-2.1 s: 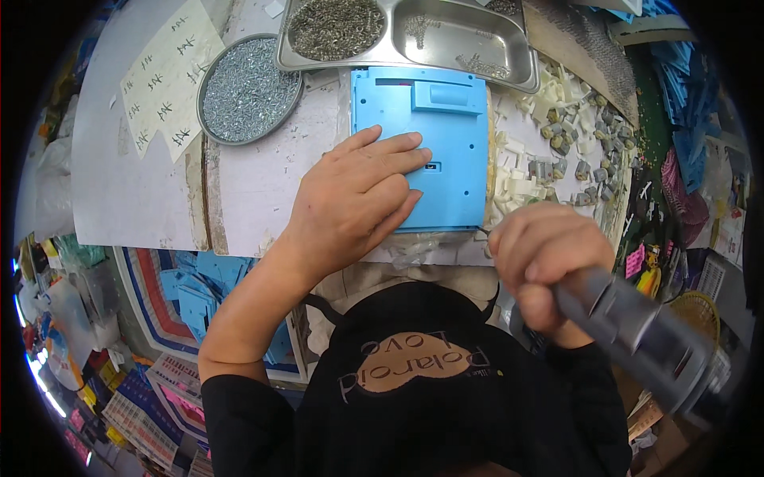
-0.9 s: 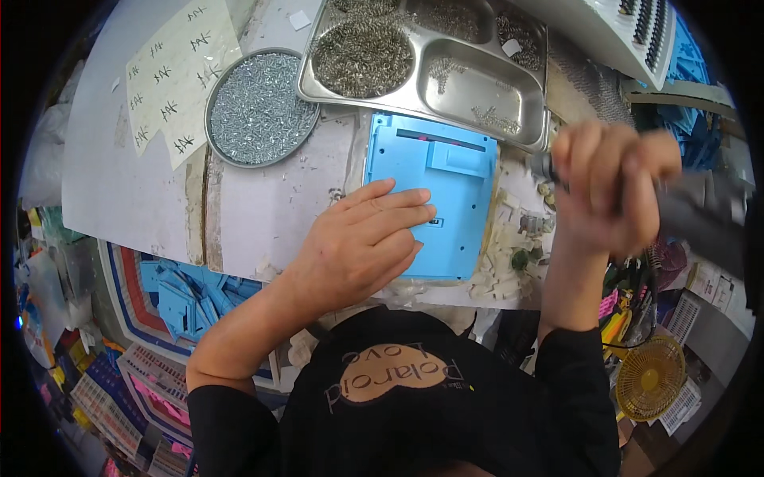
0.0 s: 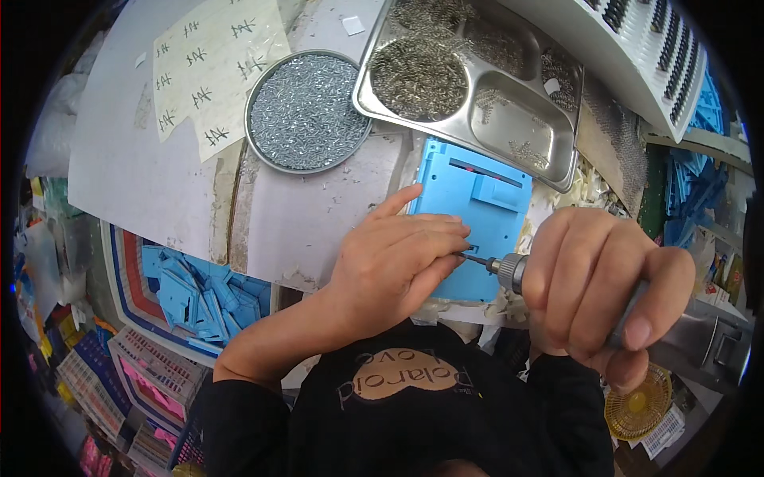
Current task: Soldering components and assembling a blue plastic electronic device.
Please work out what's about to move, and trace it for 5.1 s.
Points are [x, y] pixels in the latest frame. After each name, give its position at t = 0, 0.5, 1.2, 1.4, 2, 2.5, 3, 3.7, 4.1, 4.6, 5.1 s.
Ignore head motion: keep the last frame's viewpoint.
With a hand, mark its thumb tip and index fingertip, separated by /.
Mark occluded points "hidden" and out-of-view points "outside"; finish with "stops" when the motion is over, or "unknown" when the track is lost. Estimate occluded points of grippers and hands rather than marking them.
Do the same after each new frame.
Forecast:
grey electric screwdriver: [668, 327] [675, 291] [602, 123] [641, 197] [609, 415] [555, 430] [538, 394] [530, 443] [511, 462] [482, 450] [665, 309]
left hand: [448, 259]/[463, 246] [420, 224]/[423, 204] [319, 125]/[309, 127] [323, 122]/[310, 129] [412, 240]/[409, 236] [418, 270]/[414, 256] [328, 125]/[320, 123] [394, 271]/[396, 265] [401, 298]/[399, 278] [395, 298]/[427, 257] [465, 253]/[485, 229]
right hand: [608, 402]/[635, 343] [652, 335]/[652, 278] [480, 100]/[489, 101] [547, 162]/[546, 157] [579, 421]/[592, 359] [511, 409]/[525, 330] [473, 356]/[488, 292] [488, 420]/[500, 346] [481, 437]/[493, 372] [390, 359]/[411, 342] [629, 270]/[633, 245]

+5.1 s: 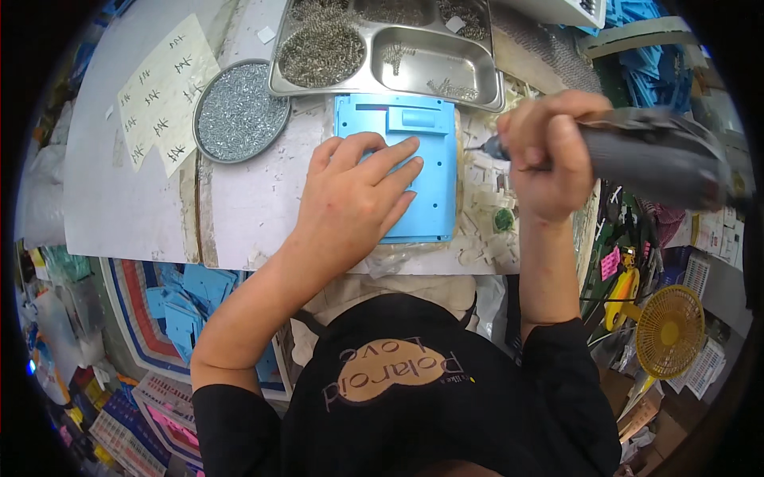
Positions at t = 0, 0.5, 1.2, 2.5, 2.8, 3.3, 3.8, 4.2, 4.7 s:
closed blue plastic device: [403, 168] [404, 168] [174, 334] hidden hidden hidden hidden hidden hidden
grey electric screwdriver: [627, 150] [605, 205] [670, 139] [679, 123] hidden hidden hidden hidden hidden
open blue casing with circuit board: hidden hidden hidden outside [172, 89] [413, 176] [394, 167] stops
left hand: [405, 194]/[416, 163] [406, 180]/[411, 143] [161, 339]/[173, 343] [183, 24]/[182, 2] [195, 166]/[178, 143] [374, 269]/[380, 245] [365, 250]/[376, 234] [418, 252]/[438, 224] [388, 260]/[401, 245]
right hand: [559, 127]/[550, 100] [520, 182]/[528, 165] [628, 114]/[619, 90] [624, 122]/[624, 79] [445, 171]/[400, 108] [459, 134]/[452, 157] [438, 150]/[460, 147] [432, 340]/[413, 308] [422, 237]/[419, 217]

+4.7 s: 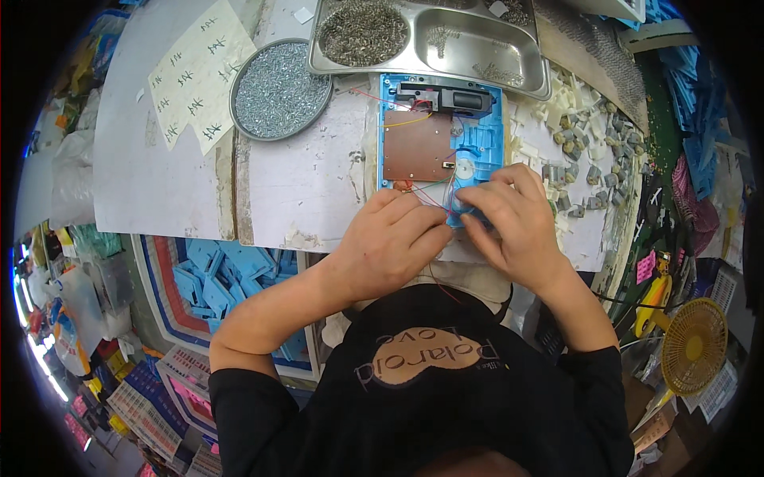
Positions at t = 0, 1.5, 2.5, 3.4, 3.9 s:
small round black speaker: hidden hidden [630, 98] [462, 203] [463, 203]
left hand: [429, 245]/[443, 231] [388, 247]/[388, 233] stops
right hand: [465, 224]/[463, 203] [509, 187]/[512, 165] [638, 106]/[635, 90] [479, 213]/[479, 198] [480, 217]/[476, 200]

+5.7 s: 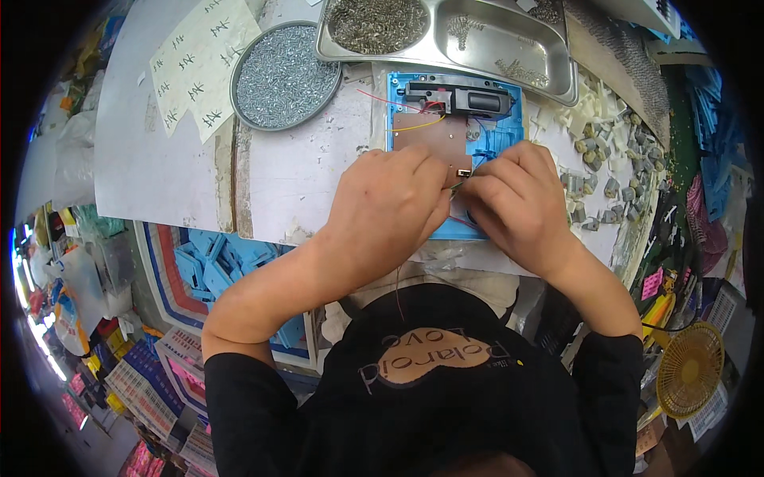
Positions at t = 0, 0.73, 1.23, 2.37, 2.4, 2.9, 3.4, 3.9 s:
left hand: [439, 195]/[438, 186] [436, 199]/[438, 186] [430, 191]/[433, 176] [427, 197]/[432, 174] [429, 197]/[433, 174] [435, 195]/[437, 176] [434, 175]/[433, 157] [453, 194]/[458, 180]
right hand: [474, 204]/[470, 186] [466, 194]/[462, 172] [462, 190]/[465, 178] [460, 193]/[459, 180] [460, 194]/[459, 178] [470, 201]/[462, 186] [479, 200]/[480, 188] [530, 183]/[534, 170]

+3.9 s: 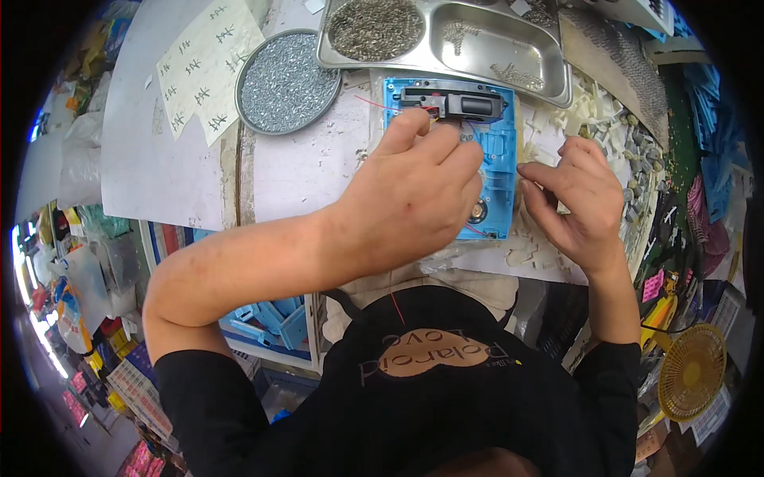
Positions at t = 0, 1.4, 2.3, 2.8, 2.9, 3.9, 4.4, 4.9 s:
white plastic plunger button: hidden [580, 188] [601, 193] [546, 253] [537, 255] [579, 234] [530, 199] [494, 180]
small metal spring: hidden hidden hidden [483, 222] [468, 221] [461, 187] [458, 173] [458, 177]
left hand: [449, 195]/[453, 181] [485, 197]/[494, 185] [511, 46]/[507, 41] [475, 234]/[489, 191] [461, 231]/[466, 207] [480, 182]/[487, 175] [441, 180]/[447, 174] [446, 192]/[453, 180]
right hand: [523, 183]/[527, 170] [591, 200]/[594, 176] [588, 202]/[602, 187] [532, 271]/[549, 240] [523, 276]/[540, 247] [566, 248]/[581, 222] [524, 214]/[539, 190] [503, 197]/[510, 173]

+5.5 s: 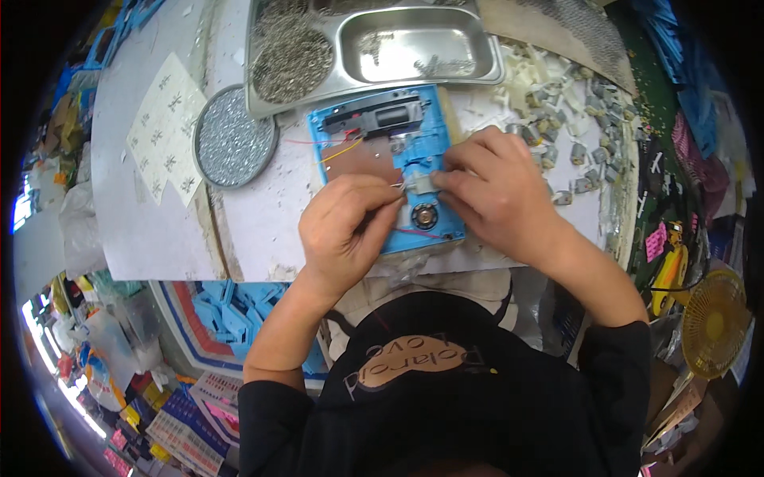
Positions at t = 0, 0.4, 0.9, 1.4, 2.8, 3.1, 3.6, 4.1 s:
grey plastic button with yellow tip: hidden [548, 142] [535, 128] [583, 157] [529, 203] [540, 214] [472, 235] [469, 250]
left hand: [395, 199]/[393, 194] [404, 209]/[407, 196] [510, 135]/[493, 119] [556, 185]/[578, 171] [469, 258]/[478, 248] [459, 260]/[467, 244] [451, 261]/[453, 235] [441, 255]/[445, 245]
right hand: [452, 197]/[442, 179] [541, 137]/[546, 130] [531, 131]/[537, 119] [579, 181]/[573, 144] [536, 216]/[524, 187] [530, 241]/[523, 195] [479, 263]/[453, 211] [471, 267]/[475, 246]

